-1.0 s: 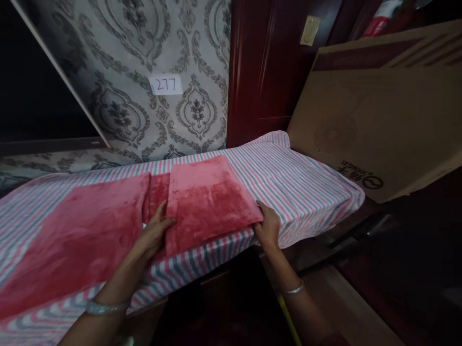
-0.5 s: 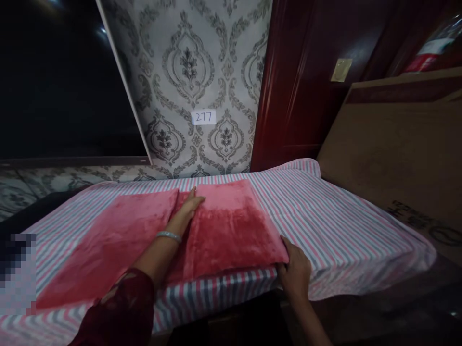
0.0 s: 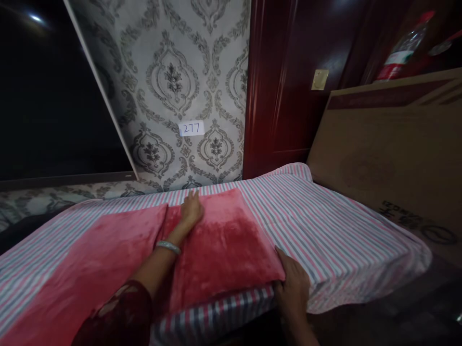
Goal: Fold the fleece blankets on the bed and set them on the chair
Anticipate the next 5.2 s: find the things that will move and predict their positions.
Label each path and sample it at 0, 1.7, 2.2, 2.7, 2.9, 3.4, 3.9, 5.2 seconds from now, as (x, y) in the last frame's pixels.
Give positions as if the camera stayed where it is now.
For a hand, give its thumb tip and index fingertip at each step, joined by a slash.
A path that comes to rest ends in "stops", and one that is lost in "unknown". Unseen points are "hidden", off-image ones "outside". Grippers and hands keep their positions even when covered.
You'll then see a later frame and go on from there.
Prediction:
left hand: (202, 206)/(200, 192) (190, 199)/(189, 195) unknown

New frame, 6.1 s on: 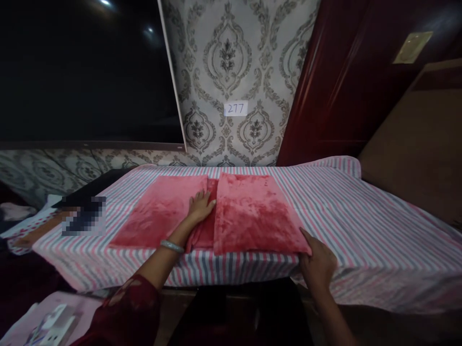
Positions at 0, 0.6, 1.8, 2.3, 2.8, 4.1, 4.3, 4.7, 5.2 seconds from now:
pink-red fleece blanket: (209, 213) (208, 210) (219, 201) (216, 201) (209, 216) stops
left hand: (214, 202)/(211, 193) (226, 186)/(221, 174) (273, 177)/(267, 176) (275, 173)/(270, 174) (256, 174)/(253, 170) (248, 226)/(245, 207) (241, 223)/(242, 209) (199, 212)/(196, 199) (206, 225)/(210, 213)
right hand: (303, 247)/(300, 229) (304, 247)/(299, 227) (302, 247)/(302, 222) (313, 247)/(313, 223) (321, 217)/(320, 198) (266, 197)/(268, 187) (266, 197)/(268, 187) (266, 197)/(268, 189) (259, 194)/(262, 186)

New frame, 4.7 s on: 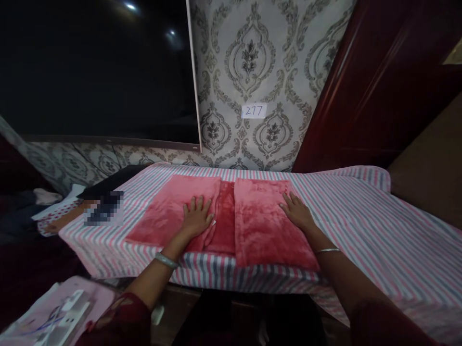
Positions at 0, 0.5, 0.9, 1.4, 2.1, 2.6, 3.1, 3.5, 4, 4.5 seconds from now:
pink-red fleece blanket: (224, 217) (224, 217) (224, 217) (223, 218) (229, 214) (273, 218) (269, 216) (267, 216) (271, 215) (226, 223)
left hand: (211, 213)/(208, 200) (219, 227)/(222, 216) (157, 202)/(155, 200) (158, 206)/(157, 202) (204, 196)/(213, 183) (254, 246)/(265, 242) (235, 221)/(228, 210) (239, 223)/(232, 212) (249, 232)/(246, 222) (189, 218)/(191, 216)
right hand: (280, 203)/(283, 195) (274, 200)/(276, 192) (207, 211)/(210, 195) (205, 219)/(207, 203) (203, 169)/(201, 164) (309, 198)/(306, 199) (307, 186)/(302, 187) (309, 203)/(307, 205) (310, 203)/(306, 202) (291, 235)/(284, 231)

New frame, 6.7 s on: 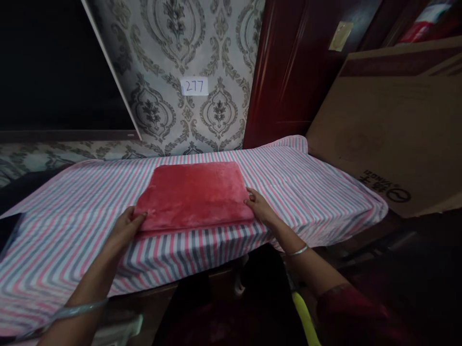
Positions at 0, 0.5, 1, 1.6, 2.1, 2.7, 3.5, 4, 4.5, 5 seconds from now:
left hand: (149, 211)/(144, 210) (152, 189)/(153, 188) (163, 173)/(158, 173) (158, 176)/(151, 169) (160, 171)/(161, 163) (178, 173)/(172, 162) (183, 210)/(179, 195) (144, 214)/(140, 213) unknown
right hand: (241, 197)/(241, 183) (238, 180)/(240, 175) (227, 166)/(231, 164) (230, 167)/(234, 162) (231, 167)/(231, 160) (219, 171)/(222, 159) (223, 203)/(223, 190) (253, 206)/(249, 204) (251, 207)/(247, 208) (252, 211)/(252, 216)

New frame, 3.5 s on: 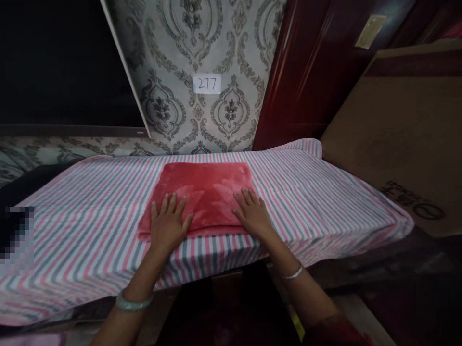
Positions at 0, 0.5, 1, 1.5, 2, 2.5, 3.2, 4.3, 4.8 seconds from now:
left hand: (191, 214)/(187, 198) (151, 217)/(147, 214) unknown
right hand: (232, 208)/(233, 194) (266, 214)/(260, 211) (263, 215)/(258, 215) (264, 220)/(264, 224) (257, 229)/(259, 229) (267, 222)/(267, 217) (259, 213)/(259, 211) (245, 184)/(247, 191) (245, 179)/(245, 186)

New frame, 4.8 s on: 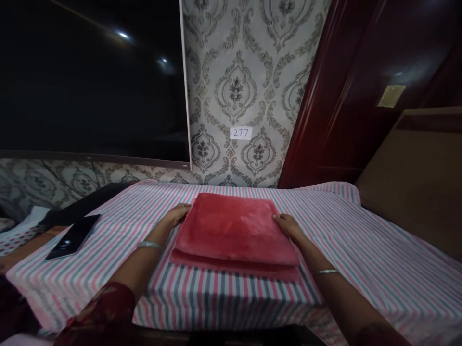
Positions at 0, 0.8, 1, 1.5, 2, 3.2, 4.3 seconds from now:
left hand: (201, 210)/(194, 212) (201, 195)/(199, 198) (204, 201)/(201, 201) (190, 243)/(195, 235) (184, 240)/(186, 239) (182, 248)/(181, 240) (184, 245)/(187, 241)
right hand: (273, 215)/(273, 223) (271, 206)/(272, 209) (271, 208)/(272, 211) (288, 254)/(292, 258) (293, 261)/(299, 269) (292, 270)/(297, 268) (294, 265)/(290, 260)

